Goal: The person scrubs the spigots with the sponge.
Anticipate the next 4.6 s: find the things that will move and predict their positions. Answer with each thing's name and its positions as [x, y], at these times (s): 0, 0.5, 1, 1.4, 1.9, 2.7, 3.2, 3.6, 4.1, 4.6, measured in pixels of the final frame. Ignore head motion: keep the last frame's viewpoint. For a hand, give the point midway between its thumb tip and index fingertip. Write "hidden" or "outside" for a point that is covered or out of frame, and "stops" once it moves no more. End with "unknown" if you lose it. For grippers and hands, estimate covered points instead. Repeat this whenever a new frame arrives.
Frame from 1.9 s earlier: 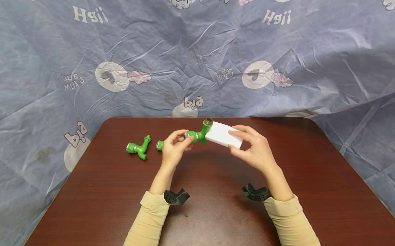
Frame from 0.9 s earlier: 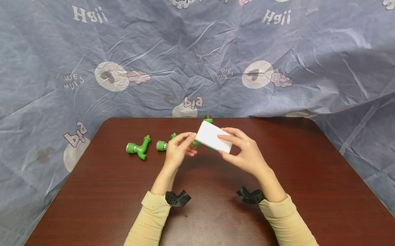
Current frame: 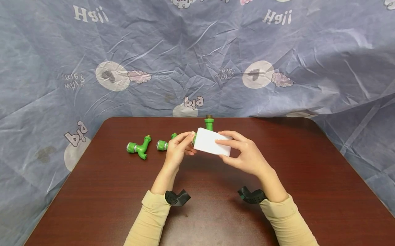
white sponge: [212, 142] [218, 134] [216, 139] [223, 131] [223, 137] [224, 132] [222, 133] [225, 137] [221, 137] [217, 138]
green spigot with brass thread: [209, 126] [209, 144] [196, 137] [203, 135] [199, 131] [199, 127] [201, 133] [203, 131] [200, 135] [218, 154]
left hand: [199, 134] [202, 136] [195, 132] [195, 133] [192, 131] [194, 132] [199, 137] [199, 137] [201, 136] [203, 138]
right hand: [223, 149] [227, 142] [227, 146] [232, 139] [233, 143] [234, 139] [232, 140] [235, 142] [231, 143] [228, 146]

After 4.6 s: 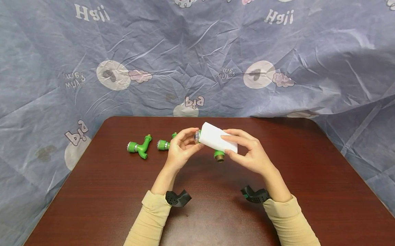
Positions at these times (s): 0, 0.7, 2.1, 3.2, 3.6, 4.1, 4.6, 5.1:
green spigot with brass thread: [218, 154] [203, 144] [200, 147] [201, 149] [201, 150] [201, 150] [207, 148] [209, 148]
left hand: [204, 138] [203, 136] [206, 140] [204, 143] [202, 145] [200, 148] [199, 146] [193, 141]

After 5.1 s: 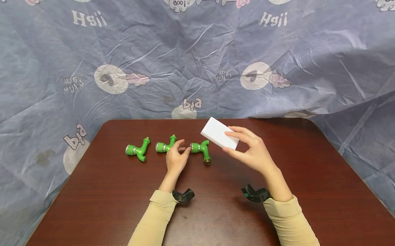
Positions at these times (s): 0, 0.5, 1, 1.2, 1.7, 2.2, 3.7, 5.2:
white sponge: [220, 134] [220, 134] [220, 135] [220, 135] [220, 135] hidden [212, 142] [218, 138]
green spigot with chrome cap: [167, 146] [167, 146] [167, 146] [167, 146] [169, 147] [172, 149] [197, 147] [203, 145]
left hand: [191, 143] [166, 140] [161, 144] [163, 144] [165, 146] [169, 148] [204, 146] [201, 144]

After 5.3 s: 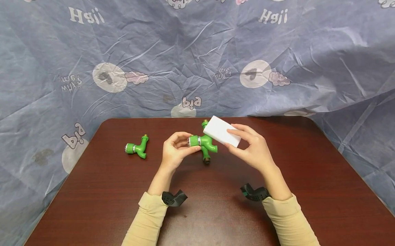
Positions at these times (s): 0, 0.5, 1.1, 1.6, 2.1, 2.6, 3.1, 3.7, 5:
white sponge: [222, 132] [228, 133] [224, 135] [217, 137] [217, 131] [211, 138] [223, 127] [222, 128] [213, 133]
green spigot with chrome cap: [204, 140] [199, 137] [200, 137] [196, 141] [203, 148] [202, 150] [203, 146] [200, 141] [196, 139]
left hand: [200, 142] [194, 140] [198, 144] [202, 147] [208, 152] [208, 151] [207, 151] [205, 148] [200, 141]
right hand: [232, 139] [238, 139] [234, 142] [227, 145] [227, 140] [223, 144] [233, 135] [232, 135] [224, 141]

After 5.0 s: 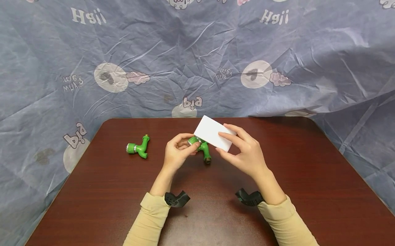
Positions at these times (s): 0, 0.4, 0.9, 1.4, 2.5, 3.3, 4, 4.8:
white sponge: [214, 133] [219, 130] [210, 136] [209, 139] [222, 135] [220, 138] [220, 137] [225, 130]
left hand: [201, 141] [201, 142] [200, 142] [201, 141] [199, 140] [198, 137] [195, 135] [190, 132]
right hand: [225, 142] [227, 138] [220, 144] [219, 145] [230, 141] [227, 143] [228, 143] [235, 137]

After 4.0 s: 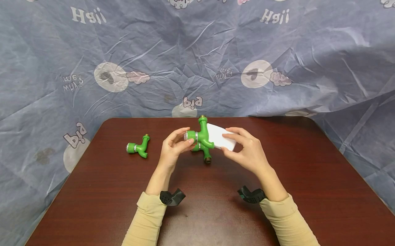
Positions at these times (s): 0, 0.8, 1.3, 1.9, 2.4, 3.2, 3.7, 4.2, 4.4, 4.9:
white sponge: [220, 137] [225, 130] [219, 130] [223, 126] [219, 129] [217, 131] [215, 132] [223, 129] [222, 128] [216, 135]
left hand: [195, 135] [190, 131] [197, 136] [199, 137] [201, 138] stops
right hand: [228, 143] [235, 137] [229, 138] [230, 134] [228, 136] [226, 138] [224, 139] [230, 136] [231, 135] [227, 142]

